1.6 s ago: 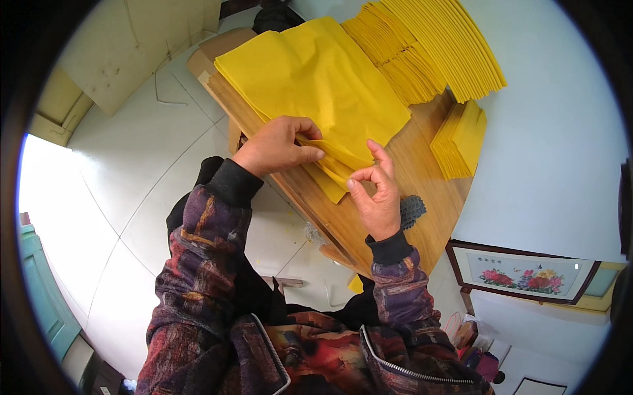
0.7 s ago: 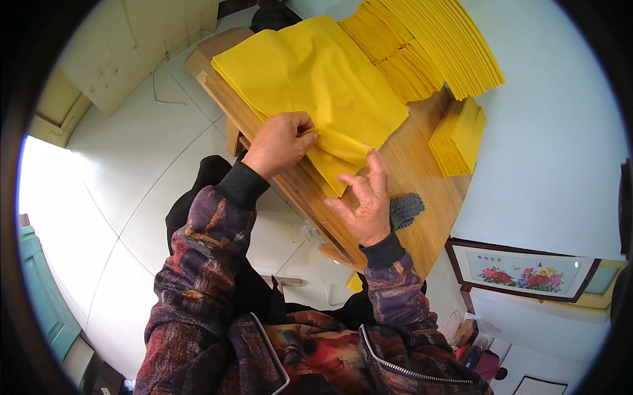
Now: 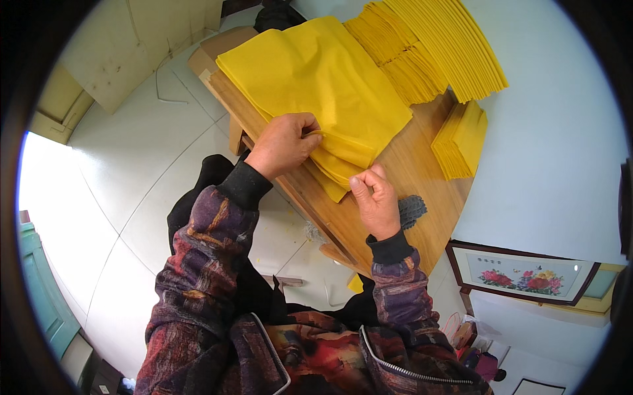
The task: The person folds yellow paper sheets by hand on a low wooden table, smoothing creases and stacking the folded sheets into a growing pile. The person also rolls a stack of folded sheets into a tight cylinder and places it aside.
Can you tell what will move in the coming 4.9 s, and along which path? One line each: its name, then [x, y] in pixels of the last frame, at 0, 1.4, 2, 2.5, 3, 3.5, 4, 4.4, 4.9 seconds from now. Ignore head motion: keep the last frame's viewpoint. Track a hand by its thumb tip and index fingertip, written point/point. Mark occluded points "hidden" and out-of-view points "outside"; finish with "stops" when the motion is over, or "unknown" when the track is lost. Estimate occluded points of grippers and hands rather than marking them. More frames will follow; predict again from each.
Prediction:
left hand: [318, 138]/[311, 137] [318, 140]/[312, 137] [319, 139]/[314, 135] [319, 140]/[313, 138] [323, 152]/[318, 141] [311, 149]/[315, 139] [317, 143]/[312, 140] [321, 149]/[315, 141] [320, 161]/[317, 142]
right hand: [348, 182]/[353, 189] [392, 215]/[401, 208] [357, 206]/[364, 195] [347, 186]/[353, 188] [351, 181]/[356, 182] [348, 187]/[355, 179] [347, 191]/[352, 188] [350, 186]/[356, 185] [352, 182]/[358, 180]

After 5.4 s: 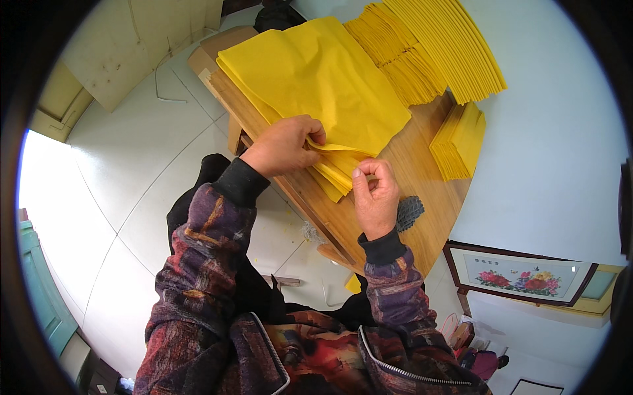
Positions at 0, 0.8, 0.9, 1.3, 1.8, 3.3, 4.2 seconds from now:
left hand: [315, 156]/[316, 141] [321, 144]/[313, 137] [323, 144]/[314, 141] [319, 154]/[316, 141] [318, 143]/[313, 138] [318, 143]/[313, 137] [318, 165]/[321, 142]
right hand: [357, 170]/[361, 172] [350, 191]/[354, 187] [354, 185]/[357, 183] [362, 173]/[365, 172] [346, 197]/[351, 184] [352, 187]/[358, 176] [352, 183]/[358, 180]

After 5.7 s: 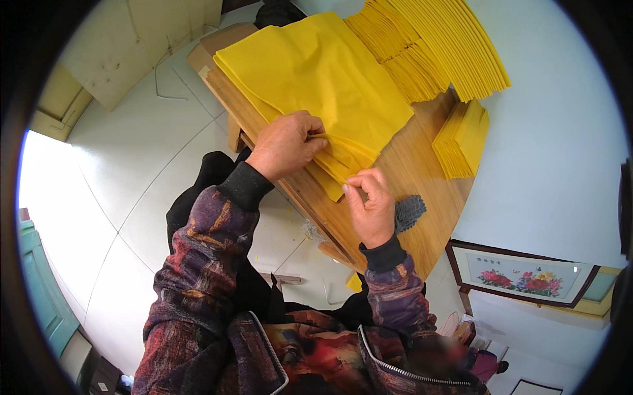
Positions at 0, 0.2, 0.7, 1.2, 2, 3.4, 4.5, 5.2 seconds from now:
left hand: [321, 141]/[315, 135] [320, 142]/[314, 136] [320, 141]/[315, 136] [320, 141]/[317, 135] [321, 139]/[317, 134] [320, 145]/[313, 136] [322, 160]/[318, 140] [324, 154]/[317, 141]
right hand: [346, 189]/[351, 186] [347, 184]/[353, 183] [350, 179]/[353, 182] [371, 193]/[375, 186] [341, 194]/[346, 186] [351, 179]/[360, 174] stops

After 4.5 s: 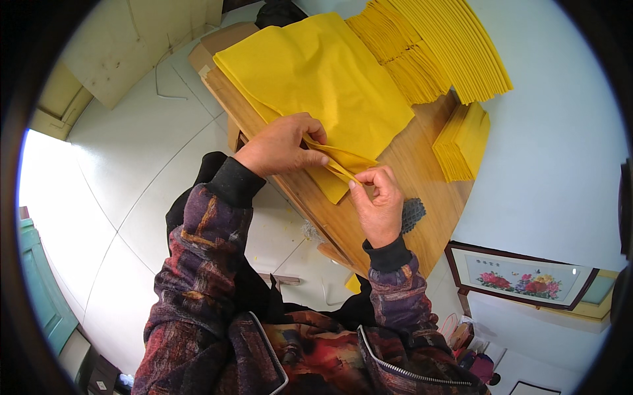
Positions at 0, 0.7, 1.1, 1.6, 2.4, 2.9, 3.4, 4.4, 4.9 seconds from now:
left hand: [322, 162]/[318, 142] [323, 156]/[317, 143] [322, 160]/[317, 143] [322, 158]/[318, 143] [323, 145]/[315, 139] stops
right hand: [354, 182]/[359, 180] [352, 178]/[357, 180] [356, 177]/[362, 180] [360, 172]/[364, 177] [351, 186]/[355, 185] [355, 179]/[358, 184] [353, 178]/[359, 181] [396, 220]/[401, 221] [343, 191]/[348, 188]

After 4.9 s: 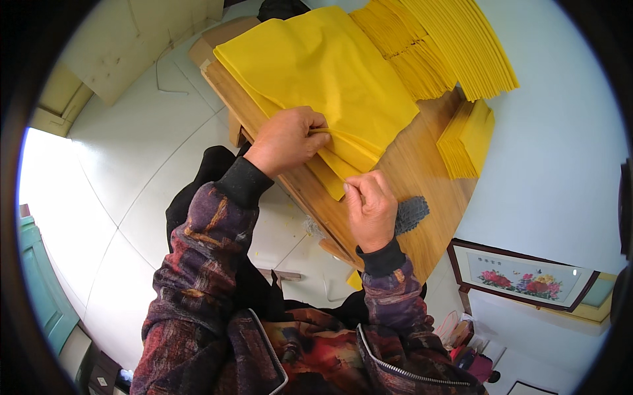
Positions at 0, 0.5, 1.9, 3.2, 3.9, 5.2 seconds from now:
left hand: [322, 137]/[318, 131] [326, 139]/[320, 133] [325, 139]/[318, 134] [319, 136]/[317, 129] [323, 139]/[318, 131] [321, 153]/[321, 137]
right hand: [346, 187]/[351, 185] [346, 179]/[355, 183] [362, 165]/[362, 167] [395, 208]/[400, 211] [348, 179]/[353, 180] [353, 172]/[358, 176]

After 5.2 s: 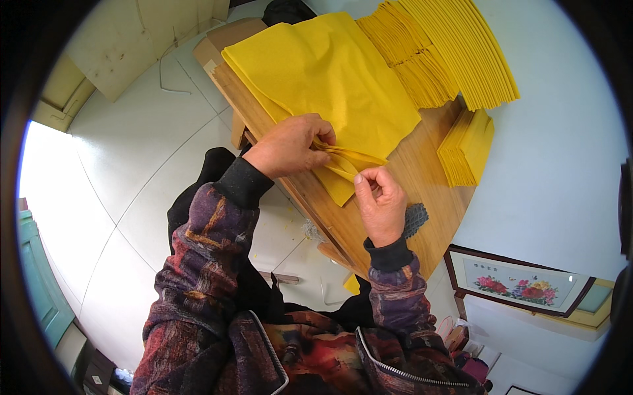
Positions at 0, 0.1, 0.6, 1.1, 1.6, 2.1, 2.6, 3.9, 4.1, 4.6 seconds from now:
right hand: [356, 178]/[362, 182] [357, 177]/[362, 178] [350, 191]/[355, 183] [354, 187]/[361, 185] [356, 184]/[363, 182] [354, 185]/[364, 170] [353, 186]/[358, 185] [356, 179]/[360, 180] stops

